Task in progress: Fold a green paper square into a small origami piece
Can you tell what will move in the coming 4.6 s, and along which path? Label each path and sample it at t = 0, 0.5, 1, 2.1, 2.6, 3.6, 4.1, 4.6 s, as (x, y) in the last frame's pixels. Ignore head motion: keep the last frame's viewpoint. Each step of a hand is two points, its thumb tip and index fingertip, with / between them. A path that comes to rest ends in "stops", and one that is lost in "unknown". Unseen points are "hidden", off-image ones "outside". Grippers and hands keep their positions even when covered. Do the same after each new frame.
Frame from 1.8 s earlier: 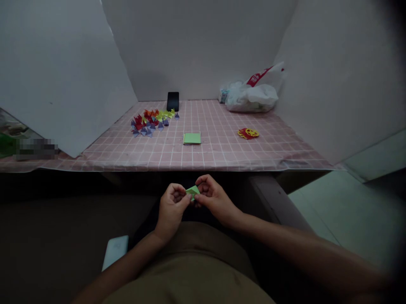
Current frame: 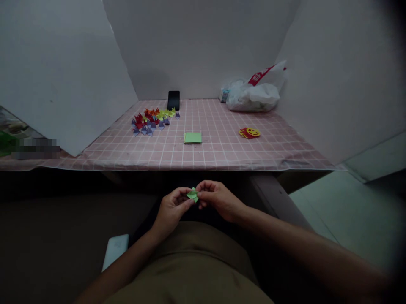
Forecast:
right hand: (195, 195)/(198, 194) (192, 198)/(195, 197) (194, 197)/(196, 200) (197, 197)/(197, 197) (195, 198)/(197, 202) (196, 191)/(196, 190) (194, 198)/(196, 200) (194, 198)/(197, 201)

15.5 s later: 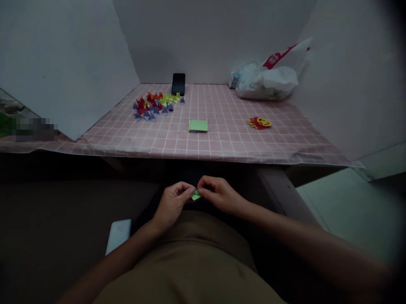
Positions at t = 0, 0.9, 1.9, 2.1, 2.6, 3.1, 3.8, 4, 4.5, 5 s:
green folded origami paper: (196, 195) (196, 195) (198, 192) (198, 194) (195, 187) (194, 187) (193, 189) (193, 188) (194, 185) (195, 185)
right hand: (199, 191)/(200, 195) (200, 191)/(202, 195) (201, 188)/(203, 192) (201, 189)/(202, 195) (201, 183)/(203, 186) (200, 184)/(201, 188) (198, 190)/(197, 194) (197, 192)/(195, 193) (199, 190)/(194, 193) (198, 189)/(199, 192)

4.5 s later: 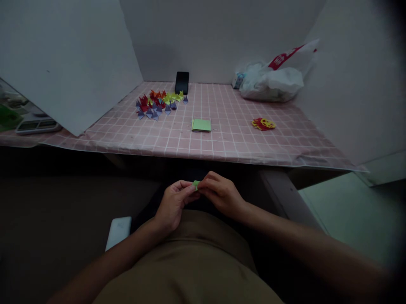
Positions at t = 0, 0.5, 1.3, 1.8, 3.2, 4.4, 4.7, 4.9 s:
right hand: (201, 189)/(196, 193) (200, 188)/(201, 192) (202, 187)/(205, 190) (201, 186)/(202, 189) (205, 186)/(207, 188) stops

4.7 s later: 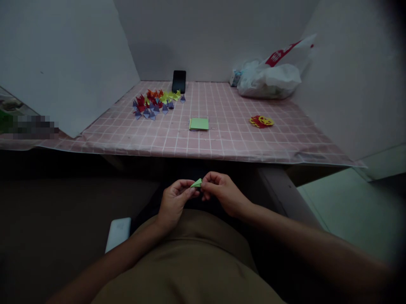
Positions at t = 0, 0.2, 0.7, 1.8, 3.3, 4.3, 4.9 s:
green folded origami paper: (197, 183) (197, 183) (195, 186) (195, 191) (198, 194) stops
left hand: (197, 188)/(194, 184) (196, 187)/(194, 184) (194, 187)/(191, 187) (194, 190)/(192, 190) (195, 193)/(196, 193) stops
right hand: (199, 184)/(205, 187) (199, 185)/(205, 187) (201, 185)/(203, 187) (201, 192)/(197, 191) (203, 194)/(201, 194) (201, 194)/(200, 194) (195, 193)/(198, 195)

